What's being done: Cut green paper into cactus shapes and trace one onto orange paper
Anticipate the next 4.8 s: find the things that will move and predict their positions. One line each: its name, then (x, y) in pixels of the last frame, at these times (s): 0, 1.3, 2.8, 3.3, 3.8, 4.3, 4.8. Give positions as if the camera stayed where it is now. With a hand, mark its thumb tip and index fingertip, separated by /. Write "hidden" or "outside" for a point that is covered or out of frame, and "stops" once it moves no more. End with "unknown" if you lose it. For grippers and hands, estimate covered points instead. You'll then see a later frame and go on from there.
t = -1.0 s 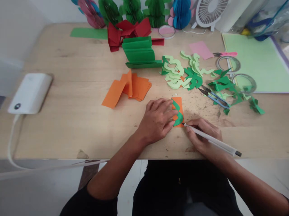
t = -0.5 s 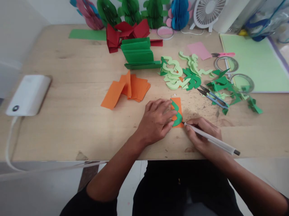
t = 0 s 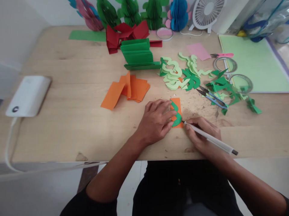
white pen with black tip: (210, 138) (198, 141) (191, 128) (190, 128) (191, 129) (199, 107) (196, 107)
left hand: (172, 123)/(176, 115) (172, 123)/(176, 114) (169, 125)/(173, 112) (167, 130)/(174, 115) (167, 128)/(174, 114) stops
right hand: (188, 125)/(187, 126) (185, 126)/(178, 118) (179, 117)/(172, 110) (178, 117)/(172, 109) (178, 117)/(172, 110) (177, 105)/(174, 103) (175, 104)/(175, 105)

